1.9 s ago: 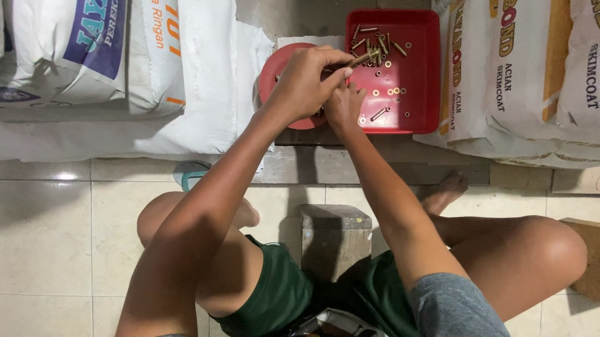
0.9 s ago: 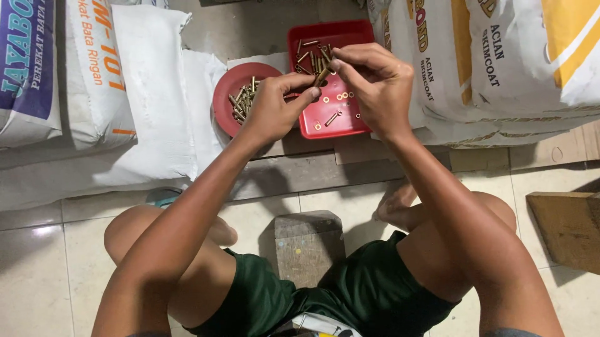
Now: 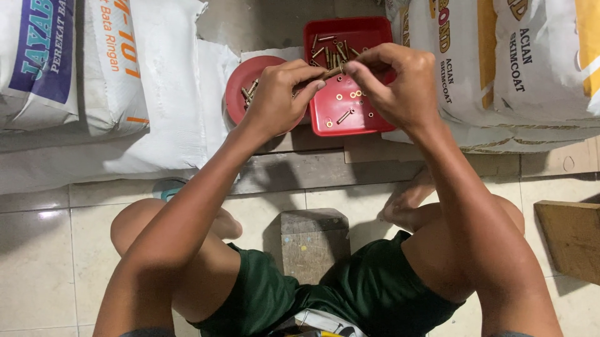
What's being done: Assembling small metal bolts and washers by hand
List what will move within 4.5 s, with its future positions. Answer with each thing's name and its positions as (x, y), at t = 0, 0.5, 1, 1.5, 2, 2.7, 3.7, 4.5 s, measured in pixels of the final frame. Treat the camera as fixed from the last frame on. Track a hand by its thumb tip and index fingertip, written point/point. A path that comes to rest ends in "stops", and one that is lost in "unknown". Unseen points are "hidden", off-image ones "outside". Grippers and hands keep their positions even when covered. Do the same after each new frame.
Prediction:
brass sleeve anchor bolt: (334, 71) (335, 72) (328, 69) (334, 63) (341, 61) (343, 65) (335, 71) (336, 61)
small brass nut: (344, 67) (349, 67) (342, 70) (349, 63) (355, 60) (357, 64) (351, 76) (349, 61)
left hand: (320, 83)/(324, 74) (319, 83)/(324, 72) (315, 76)/(324, 60) (315, 64)/(325, 56) (323, 68)/(331, 56) (326, 72)/(333, 59) (315, 58)/(318, 94) (316, 62)/(328, 75)
right hand: (351, 66)/(357, 58) (352, 74)/(351, 56) (348, 79)/(345, 63) (348, 71)/(352, 60) (362, 58)/(354, 65) (354, 70)/(352, 58) (349, 87)/(350, 68) (343, 76)/(344, 59)

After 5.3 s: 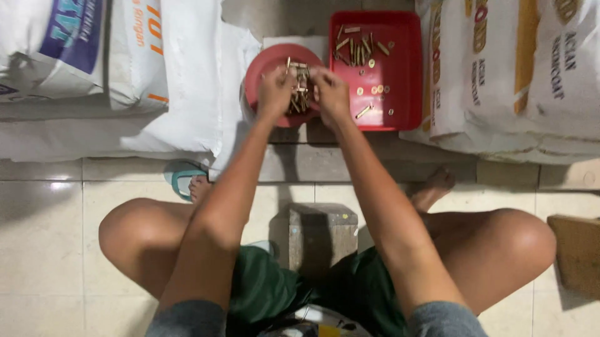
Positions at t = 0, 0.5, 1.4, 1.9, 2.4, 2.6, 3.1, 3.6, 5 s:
brass anchor sleeve: (363, 111) (363, 111) (395, 100) (384, 94) (377, 73) (395, 73) (395, 73) hidden (405, 54)
threaded brass bolt: hidden hidden hidden hidden hidden hidden hidden (350, 51) (373, 53)
left hand: (293, 73)/(291, 72) (326, 101)/(328, 94) (352, 98)/(355, 91) (341, 100)/(342, 99) (347, 106)/(350, 99) (335, 94)/(343, 84) (329, 82)/(338, 74) (350, 52)/(347, 47) (361, 46)/(358, 50)
right hand: (312, 74)/(313, 71) (373, 121)/(371, 112) (365, 107)/(367, 100) (380, 104)/(388, 95) (352, 82)/(355, 59) (357, 79)/(357, 68) (369, 106)/(365, 99) (373, 129)/(368, 127) (421, 53)/(417, 37)

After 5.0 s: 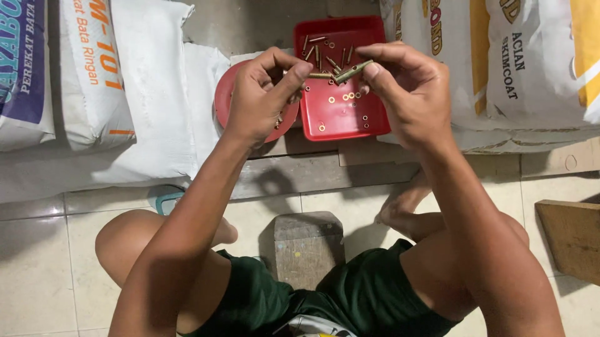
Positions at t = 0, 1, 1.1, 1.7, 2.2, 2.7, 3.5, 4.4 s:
brass anchor sleeve: (352, 72) (364, 57) (356, 59) (339, 58) (315, 87) (307, 97) (307, 93) (319, 89)
threaded brass bolt: (320, 75) (330, 61) (327, 61) (323, 58) hidden hidden hidden hidden
small brass washer: (322, 127) (322, 127) (322, 127) (322, 127) (322, 127) (323, 110) (327, 57) (317, 85)
left hand: (305, 71)/(305, 73) (311, 67)/(316, 54) (313, 64)/(318, 48) (313, 69)/(320, 38) (313, 98)/(317, 94) (303, 115)/(304, 111) (306, 106)/(308, 100) (317, 101)/(324, 94)
right hand: (367, 71)/(361, 54) (379, 61)/(380, 44) (373, 65)/(375, 47) (342, 64)/(344, 49) (320, 74)/(325, 73) (324, 127)/(328, 121) (346, 58)/(347, 52) (328, 81)/(327, 70)

